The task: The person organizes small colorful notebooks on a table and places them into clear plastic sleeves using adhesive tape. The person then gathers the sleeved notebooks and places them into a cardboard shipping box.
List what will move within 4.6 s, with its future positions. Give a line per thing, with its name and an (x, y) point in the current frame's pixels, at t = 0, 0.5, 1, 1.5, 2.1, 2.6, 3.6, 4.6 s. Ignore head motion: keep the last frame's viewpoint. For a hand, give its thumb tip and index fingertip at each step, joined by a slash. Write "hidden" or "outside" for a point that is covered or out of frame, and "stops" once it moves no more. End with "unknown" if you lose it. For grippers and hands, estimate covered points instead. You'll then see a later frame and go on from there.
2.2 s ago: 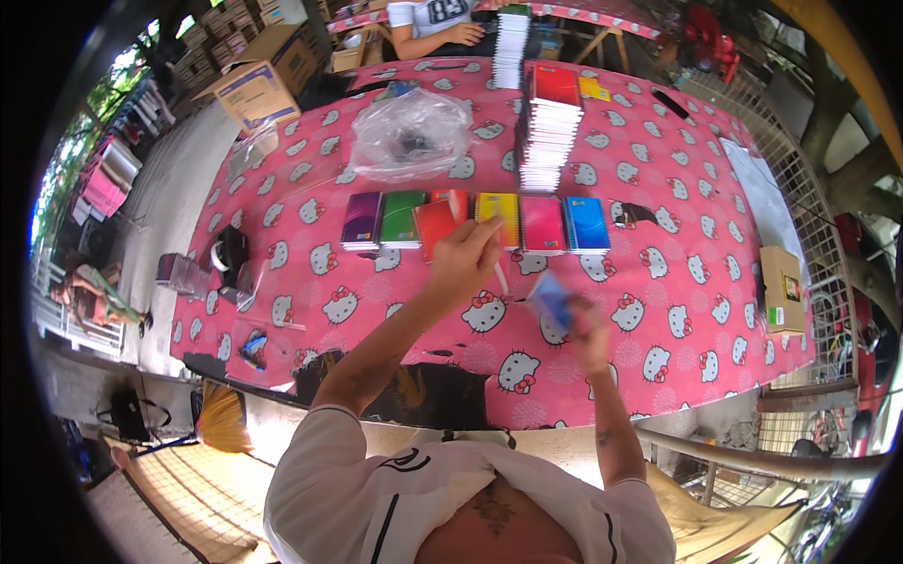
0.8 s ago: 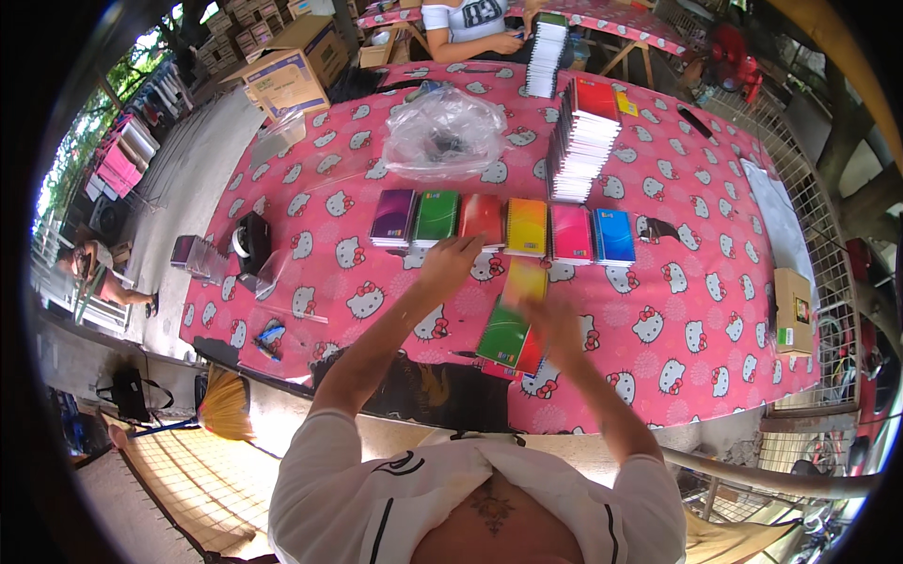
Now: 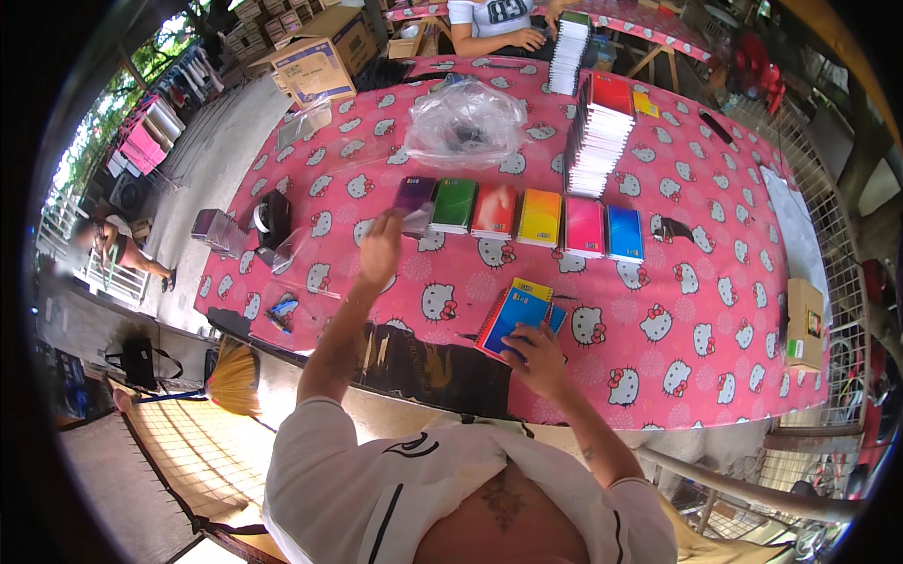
stack of small spiral notebooks: (519, 323) (519, 323) (519, 323) (519, 323) (519, 323) (519, 323) (511, 319) (424, 353)
purple notebook: (412, 204) (487, 307) (480, 311) (489, 332) (489, 332) hidden hidden hidden
green notebook: (453, 203) (453, 203) (453, 203) (453, 203) (514, 320) (510, 316) hidden hidden
purple notebook: hidden (402, 205) (402, 205) (402, 205) (414, 204) (401, 217) (516, 304) hidden
left hand: (392, 239)/(399, 222) (488, 318)/(490, 291) (475, 299)/(467, 273) (451, 288)/(444, 265) (395, 212)/(397, 196) (391, 242)/(393, 233) (496, 333)/(484, 293) (432, 374)/(426, 320)
right hand: (509, 353)/(505, 337) (543, 266)/(549, 244) (548, 220)/(551, 205) (478, 235)/(475, 217) (518, 345)/(513, 329) (542, 340)/(557, 321) (509, 314)/(513, 310) (423, 368)/(451, 329)

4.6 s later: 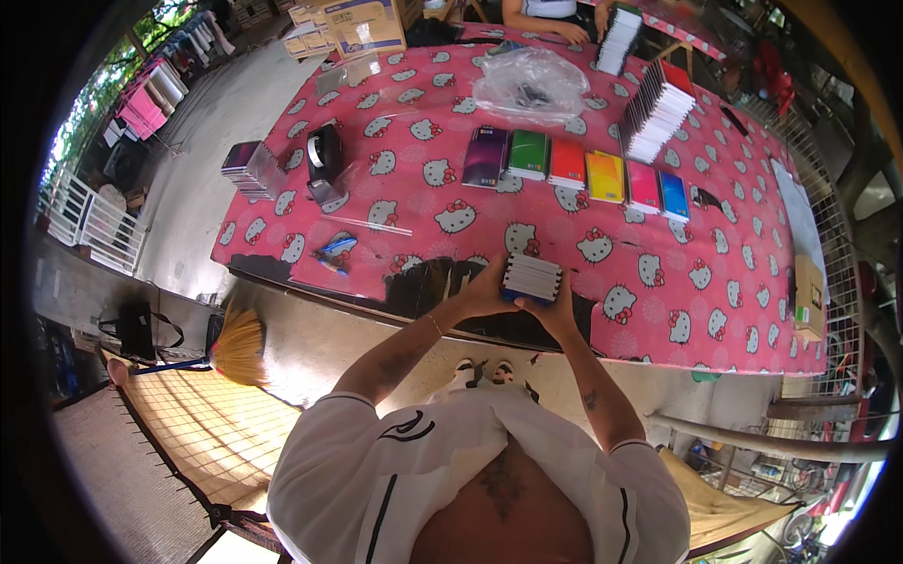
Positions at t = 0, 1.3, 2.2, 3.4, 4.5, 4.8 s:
stack of small spiral notebooks: (531, 281) (327, 257) (345, 259) (474, 248) (466, 245) (474, 245)
clear plastic sleeve: hidden (452, 120) (435, 213) (481, 227) stops
left hand: (526, 307)/(522, 254) (317, 256)/(315, 252) (334, 254)/(334, 240) (458, 222)/(441, 241) (426, 230)/(425, 233) (438, 213)/(444, 227)
right hand: (518, 300)/(547, 264) (451, 103)/(460, 85) (464, 265)/(461, 254) (504, 259)/(506, 257) (492, 274)/(504, 252) (444, 281)/(459, 257)

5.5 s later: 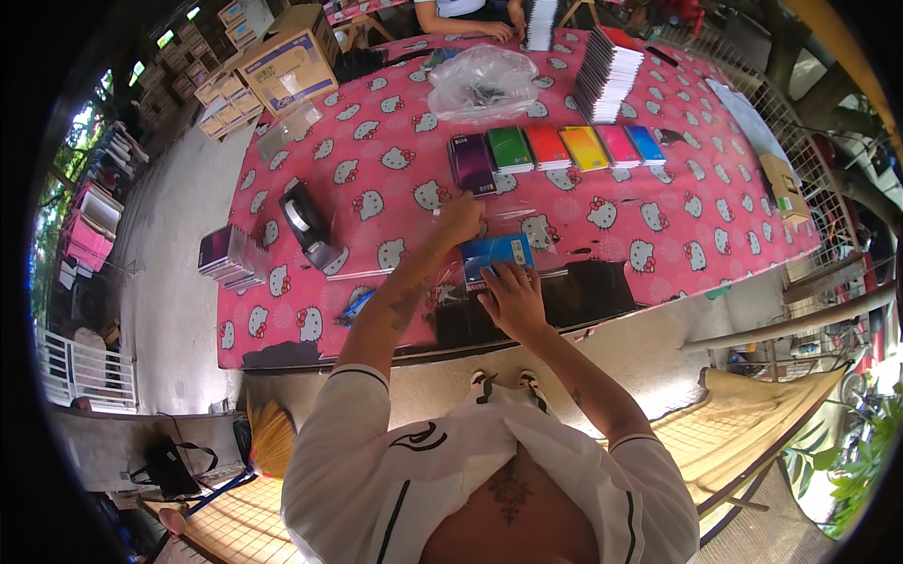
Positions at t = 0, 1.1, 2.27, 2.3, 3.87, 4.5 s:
stack of small spiral notebooks: (498, 259) (491, 262) (501, 260) (500, 260) (494, 244) (480, 251)
clear plastic sleeve: (497, 237) (492, 262) (500, 260) (499, 260) (490, 238) (477, 249)
left hand: (481, 217)/(482, 207) (494, 268)/(496, 256) (325, 249)/(323, 248) (325, 254)/(324, 253) (350, 245)/(335, 238) (316, 254)/(313, 256)
right hand: (484, 297)/(488, 271) (515, 274)/(516, 242) (521, 282)/(518, 262) (519, 284)/(517, 264) (519, 245)/(510, 218) (475, 260)/(469, 230)

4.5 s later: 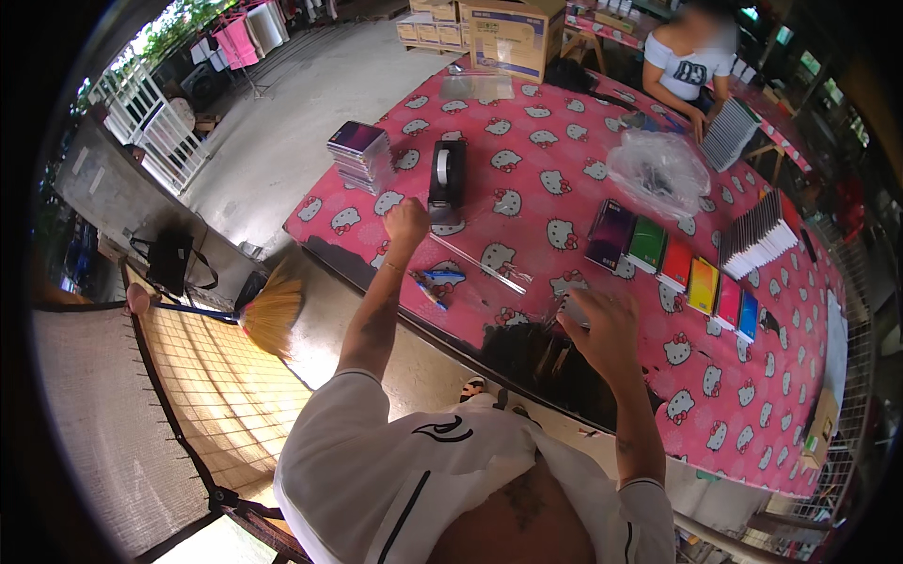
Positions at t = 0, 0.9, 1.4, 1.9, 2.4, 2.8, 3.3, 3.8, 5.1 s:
stack of small spiral notebooks: (576, 313) (582, 311) (579, 310) (579, 314) (580, 309) (566, 307) (576, 310) (575, 303) (566, 331)
clear plastic sleeve: (576, 310) (584, 307) (580, 306) (582, 309) (583, 305) (567, 303) (576, 307) (575, 302) (566, 328)
left hand: (440, 208)/(435, 207) (574, 294)/(586, 291) (578, 291)/(583, 258) (565, 324)/(583, 303) (576, 298)/(576, 273) (447, 197)/(433, 189) (428, 205)/(423, 212) (575, 293)/(577, 287) (444, 196)/(436, 194)
right hand: (568, 318)/(581, 292) (575, 348)/(584, 317) (602, 305)/(606, 292) (587, 325)/(590, 311) (591, 307)/(603, 284) (588, 305)/(593, 293) (592, 306)/(606, 276) (586, 305)/(604, 274) (573, 331)/(585, 305)

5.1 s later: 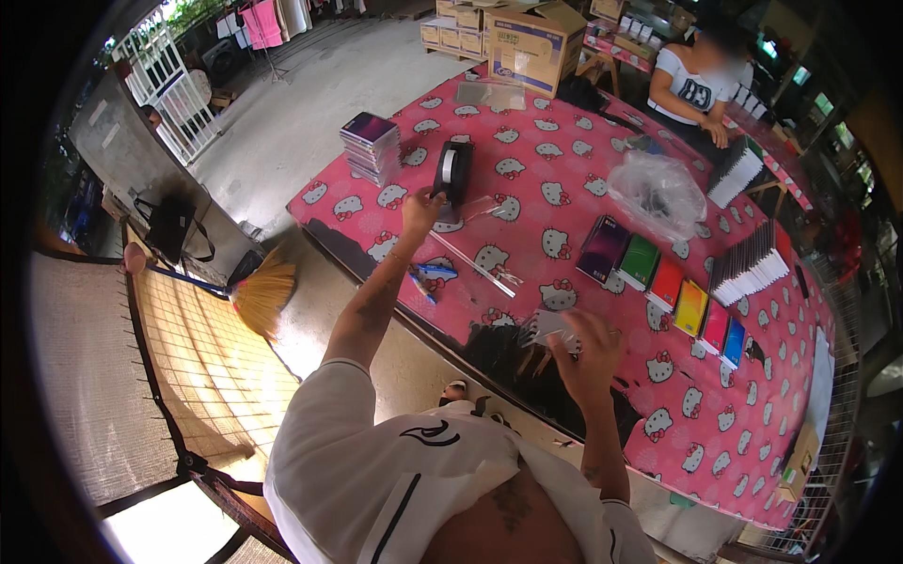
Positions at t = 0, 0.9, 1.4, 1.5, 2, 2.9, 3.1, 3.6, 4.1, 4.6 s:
clear plastic sleeve: (555, 331) (556, 326) (571, 340) (569, 340) (568, 328) (568, 324) (563, 323) (549, 321) (558, 319) (564, 324)
left hand: (452, 194)/(445, 191) (541, 313)/(556, 308) (560, 323)/(568, 325) (558, 321)/(570, 319) (550, 316)/(554, 301) (557, 316)/(564, 294) (554, 309)/(554, 293) (437, 188)/(437, 189) (532, 264)/(526, 257) (540, 302)/(547, 293)
right hand: (562, 334)/(576, 311) (535, 344)/(553, 318) (548, 369)/(557, 334) (545, 370)/(552, 333) (567, 315)/(567, 295) (562, 326)/(574, 308) (566, 322)/(578, 304) (560, 319)/(568, 305) (568, 321)/(577, 306) (577, 331)/(598, 305)

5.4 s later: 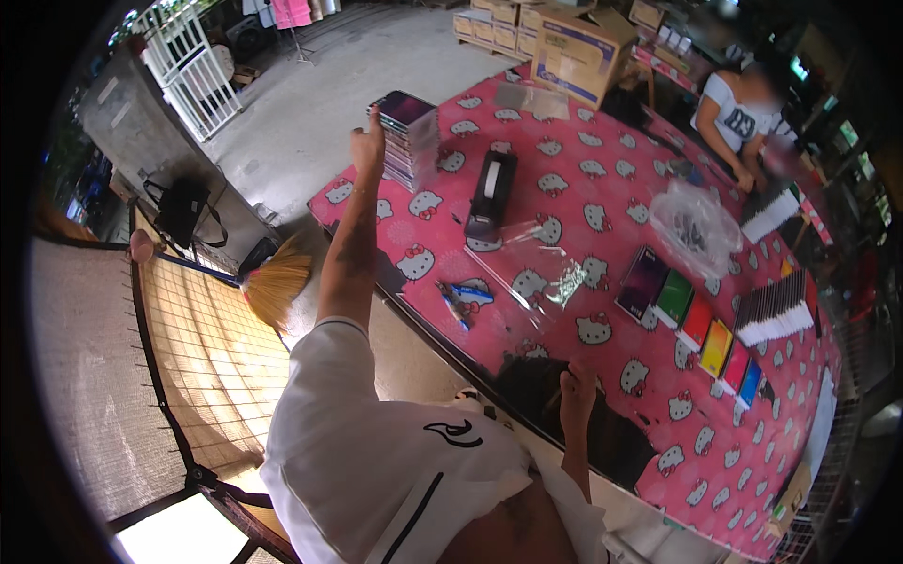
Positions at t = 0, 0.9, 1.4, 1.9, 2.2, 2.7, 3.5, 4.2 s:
stack of small spiral notebooks: (405, 116) (432, 125) stops
clear plastic sleeve: (405, 116) (432, 125) stops
blue notebook: (749, 384) (749, 384) (754, 384) (690, 446) (690, 446) hidden hidden hidden
pink notebook: (734, 367) (734, 367) (732, 362) (679, 433) (669, 430) hidden hidden hidden
yellow notebook: hidden (720, 352) (720, 352) (720, 352) (740, 355) (736, 455) (736, 455) hidden
green notebook: (673, 298) (673, 298) (673, 298) (673, 298) (677, 297) (692, 430) stops
yellow notebook: hidden hidden hidden hidden hidden (713, 346) (723, 413) hidden
red notebook: hidden (704, 326) (704, 326) (704, 326) (704, 326) (704, 326) (736, 340) (689, 432)
left hand: (405, 124)/(399, 142) (625, 374)/(640, 362) (715, 384)/(724, 378) (655, 445)/(673, 442) (661, 320)/(670, 306) (667, 449)/(676, 439) (712, 365)/(725, 355) (686, 331)/(696, 317)
right hand: (565, 377)/(576, 362) (698, 399)/(717, 390) (747, 404)/(753, 392) (708, 413)/(713, 401) (703, 370)/(712, 354) (712, 416)/(714, 407) (708, 435)/(715, 422) (689, 445)/(693, 434)

